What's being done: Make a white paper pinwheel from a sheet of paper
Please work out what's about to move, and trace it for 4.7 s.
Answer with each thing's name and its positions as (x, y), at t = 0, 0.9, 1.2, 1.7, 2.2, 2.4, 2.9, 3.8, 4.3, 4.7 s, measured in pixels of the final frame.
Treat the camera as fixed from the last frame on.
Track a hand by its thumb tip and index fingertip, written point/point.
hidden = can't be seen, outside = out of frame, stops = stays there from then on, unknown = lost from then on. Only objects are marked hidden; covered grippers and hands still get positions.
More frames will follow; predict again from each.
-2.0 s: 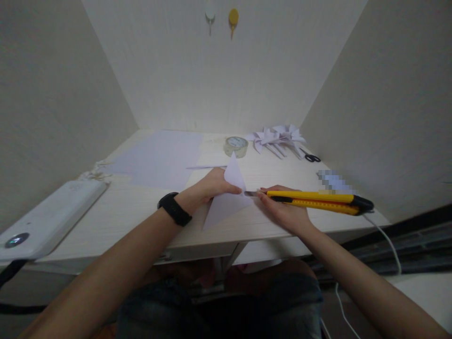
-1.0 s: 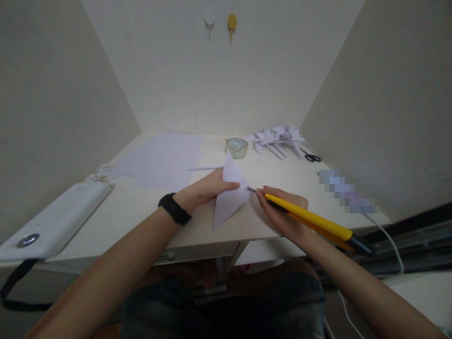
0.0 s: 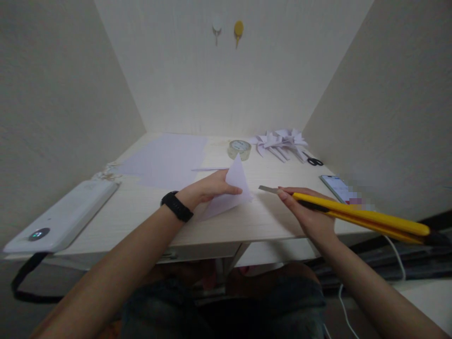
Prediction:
yellow utility knife: (343, 211) (316, 199) (309, 197) (317, 193) (311, 189) (309, 188) (280, 179) (292, 183) (308, 193) (308, 195)
folded white paper triangle: (232, 195) (226, 214) (222, 215) (222, 205) (220, 193) (222, 196) (224, 200) (228, 199) (231, 204) (231, 204)
left hand: (243, 195)/(247, 182) (229, 219)/(239, 209) (231, 217)/(239, 208) (231, 194)/(242, 196) (243, 204)/(244, 192) (246, 210)/(246, 193) (244, 196)/(240, 202) (236, 211)/(242, 200) (233, 212)/(240, 207) (233, 212)/(241, 208)
right hand: (279, 193)/(279, 192) (269, 198)/(270, 194) (267, 197)/(269, 195) (275, 190)/(279, 187) (276, 186)/(282, 184) (276, 186)/(281, 184) (260, 202)/(263, 197) (271, 194)/(274, 192) (267, 198)/(267, 196) (266, 199)/(265, 198)

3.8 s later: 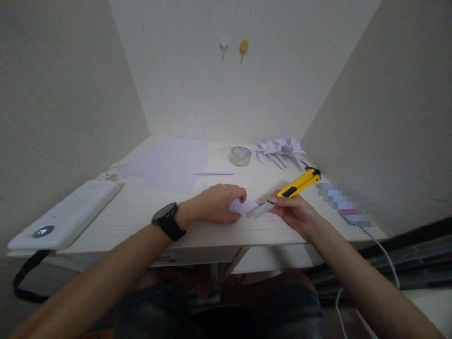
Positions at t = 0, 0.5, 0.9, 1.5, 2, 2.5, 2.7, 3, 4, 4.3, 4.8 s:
yellow utility knife: (291, 190) (306, 200) (306, 202) (309, 201) (311, 196) (312, 198) (318, 203) (318, 206) (319, 213) stops
folded white paper triangle: (230, 203) (232, 208) (232, 208) (233, 209) (221, 211) (223, 211) (223, 213) stops
left hand: (236, 215)/(242, 204) (234, 216)/(240, 212) (234, 216)/(241, 212) (237, 219)/(244, 210) (231, 214)/(240, 200) (237, 219)/(250, 209) (241, 215)/(253, 209) (244, 214)/(252, 210) stops
right hand: (271, 199)/(274, 198) (267, 203)/(267, 202) (266, 205)/(265, 203) (269, 202)/(271, 200) (278, 194)/(283, 192) (279, 196)/(281, 196) (278, 200)/(279, 200) (273, 205)/(272, 207) (271, 210)/(271, 213) stops

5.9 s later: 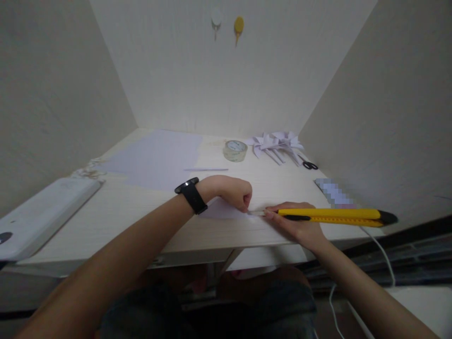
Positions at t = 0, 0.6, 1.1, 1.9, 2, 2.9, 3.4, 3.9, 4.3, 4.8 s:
yellow utility knife: (319, 215) (321, 216) (321, 216) (326, 228) (332, 229) (332, 200) (333, 203) (331, 203) (330, 204) (326, 202)
folded white paper triangle: (221, 209) (222, 210) (222, 210) (220, 210) (221, 211) (232, 215) (231, 207) stops
left hand: (243, 212)/(243, 212) (244, 210)/(243, 213) (244, 210)/(243, 213) (244, 210)/(244, 213) (246, 210)/(245, 213) (254, 211)/(255, 204) (236, 223)/(242, 208) unknown
right hand: (266, 213)/(266, 216) (266, 212)/(265, 213) (266, 213)/(265, 214) (266, 213)/(265, 217) (267, 213)/(267, 217) (305, 194)/(306, 192) (302, 199)/(304, 195) (303, 198)/(304, 195) (301, 199)/(304, 196) (298, 201)/(300, 198)

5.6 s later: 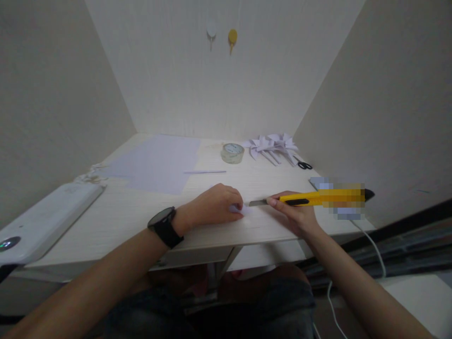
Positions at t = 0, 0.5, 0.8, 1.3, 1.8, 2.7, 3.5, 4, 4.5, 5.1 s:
yellow utility knife: (309, 199) (309, 203) (308, 202) (308, 203) (307, 203) (309, 206) (309, 206) (309, 208) (310, 208) (312, 212)
folded white paper triangle: (234, 209) (235, 210) (236, 210) (236, 208) (236, 208) (235, 208) (235, 209) (235, 206) (219, 186) (218, 183)
left hand: (240, 214)/(240, 213) (241, 213)/(241, 215) (241, 212)/(241, 217) (242, 212)/(243, 216) (242, 211)/(243, 217) (242, 212)/(243, 216) (242, 211)/(243, 215) (237, 210)/(240, 214) (237, 207)/(239, 213) (237, 204)/(236, 211)
right hand: (269, 203)/(270, 200) (264, 204)/(264, 206) (264, 204)/(264, 207) (263, 204)/(264, 206) (263, 205)/(263, 207) (262, 205)/(262, 208) stops

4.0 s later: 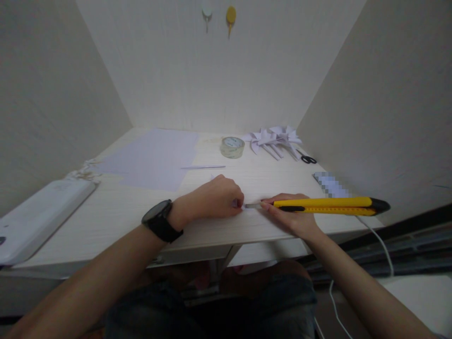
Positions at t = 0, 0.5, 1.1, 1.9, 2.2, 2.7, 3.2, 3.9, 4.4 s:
yellow utility knife: (314, 205) (314, 205) (316, 210) stops
folded white paper triangle: (234, 203) (217, 182) (215, 179) (215, 177) (215, 176) (215, 176) (215, 176) (216, 203) (216, 204)

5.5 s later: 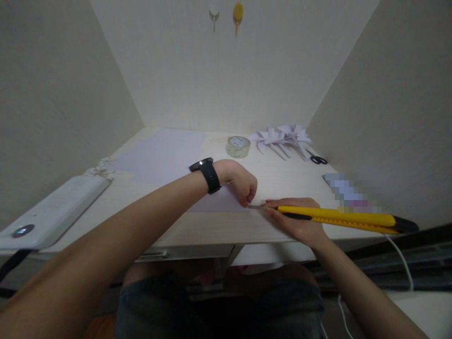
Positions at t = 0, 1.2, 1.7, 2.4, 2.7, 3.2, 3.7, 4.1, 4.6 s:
yellow utility knife: (326, 216) (337, 218) (325, 218) (272, 219) (288, 183) (283, 176) (284, 179) (265, 165) hidden
folded white paper triangle: (219, 202) (224, 215) (213, 210) stops
thin white paper scrap: hidden (253, 193) (245, 185) (233, 172) (218, 167) (205, 180) (191, 193) hidden hidden
left hand: (242, 206)/(244, 205) (260, 206)/(270, 187) (253, 211)/(254, 207) (248, 185)/(249, 181) (224, 171)/(221, 165) (221, 216)/(229, 207) (200, 191)/(201, 193) (110, 159)/(105, 165) (103, 163)/(100, 165)
right hand: (268, 207)/(265, 208) (290, 199)/(287, 196) (323, 210)/(306, 194) (277, 235)/(276, 221) (288, 190)/(293, 197) (282, 178)/(291, 183) (278, 179)/(291, 186) (260, 161)/(266, 169) (260, 165)/(265, 174)

